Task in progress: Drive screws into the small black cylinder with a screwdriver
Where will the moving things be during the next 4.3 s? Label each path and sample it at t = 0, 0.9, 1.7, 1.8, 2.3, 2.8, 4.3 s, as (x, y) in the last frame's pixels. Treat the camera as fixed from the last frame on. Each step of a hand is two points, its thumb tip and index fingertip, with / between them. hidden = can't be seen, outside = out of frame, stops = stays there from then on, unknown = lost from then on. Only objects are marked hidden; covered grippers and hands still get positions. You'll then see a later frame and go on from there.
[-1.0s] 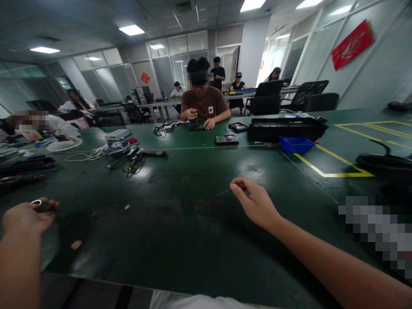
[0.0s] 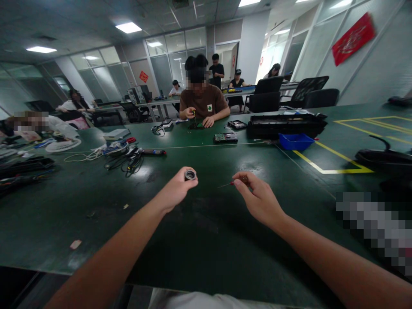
small black cylinder with silver rim: (190, 176) (210, 192) stops
small red-handled screwdriver: (234, 183) (233, 187) (232, 191) (231, 190) (231, 189) (235, 183) (231, 192)
left hand: (196, 182)/(195, 175) (217, 198)/(218, 187) stops
right hand: (236, 180)/(232, 180) (236, 185)/(233, 182) (233, 186)/(229, 188) (233, 186)/(228, 182) (234, 186)/(232, 184) (241, 173)/(237, 179) (233, 184)/(231, 184)

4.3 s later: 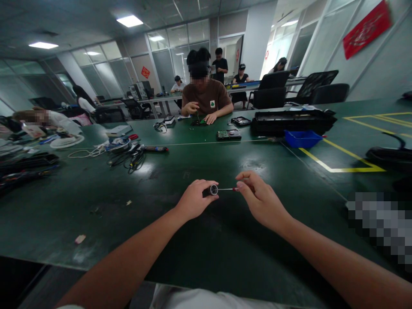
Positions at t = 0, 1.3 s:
small black cylinder with silver rim: (211, 191) (221, 205)
small red-handled screwdriver: (235, 190) (243, 173)
left hand: (217, 196)/(219, 185) (232, 213)/(231, 207)
right hand: (238, 182)/(235, 182) (251, 168)/(246, 169)

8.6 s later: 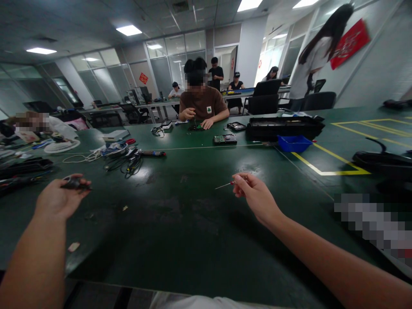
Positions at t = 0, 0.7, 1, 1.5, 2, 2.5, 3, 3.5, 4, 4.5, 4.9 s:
small black cylinder with silver rim: (73, 183) (213, 189) (211, 193) stops
small red-handled screwdriver: (232, 183) (239, 194) (235, 183) (232, 183) (233, 184) (231, 187) (231, 191) (231, 192) (230, 191) (235, 183) (235, 183)
left hand: (74, 182)/(80, 177) (218, 195)/(218, 189) (217, 200)/(219, 192) (215, 198)/(217, 190) stops
right hand: (236, 176)/(232, 179) (235, 179)/(237, 189) (240, 176)/(235, 178) (238, 178)/(233, 179) (238, 181)/(234, 179) (234, 184)/(231, 182) (234, 187)/(228, 183) (233, 188)/(227, 178) (234, 187)/(232, 184) (241, 175)/(237, 179) (241, 177)/(237, 180)

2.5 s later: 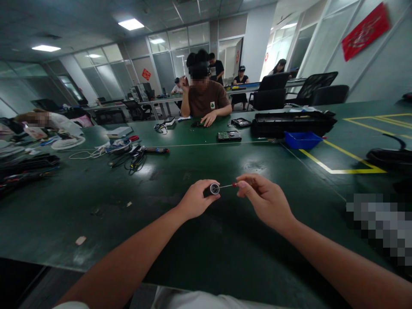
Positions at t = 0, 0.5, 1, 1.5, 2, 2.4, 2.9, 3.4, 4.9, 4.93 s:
right hand: (239, 182)/(235, 180) (239, 185)/(232, 181) (238, 186)/(231, 176) (239, 185)/(236, 182) (246, 173)/(241, 177) (246, 175)/(241, 178) (243, 179)/(239, 181) (241, 182)/(238, 183) (239, 183)/(236, 172) (239, 184)/(237, 172)

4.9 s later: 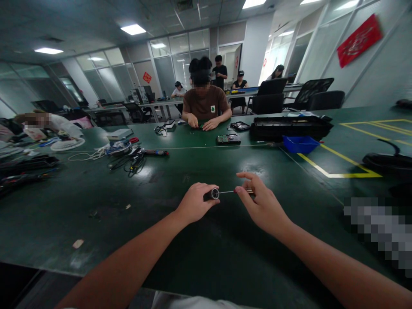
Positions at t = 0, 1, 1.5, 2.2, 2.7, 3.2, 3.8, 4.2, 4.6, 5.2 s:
small red-handled screwdriver: (236, 191) (236, 194) (236, 192) (235, 192) (235, 194) (235, 193) (234, 192) (237, 186) stops
right hand: (238, 187)/(236, 175) (239, 184)/(233, 187) (238, 184)/(234, 189) (238, 187)/(233, 182) (235, 191)/(231, 183) (235, 189)/(233, 184) (238, 189)/(236, 188) (243, 178)/(238, 182) (245, 176)/(242, 181) (241, 180)/(238, 184)

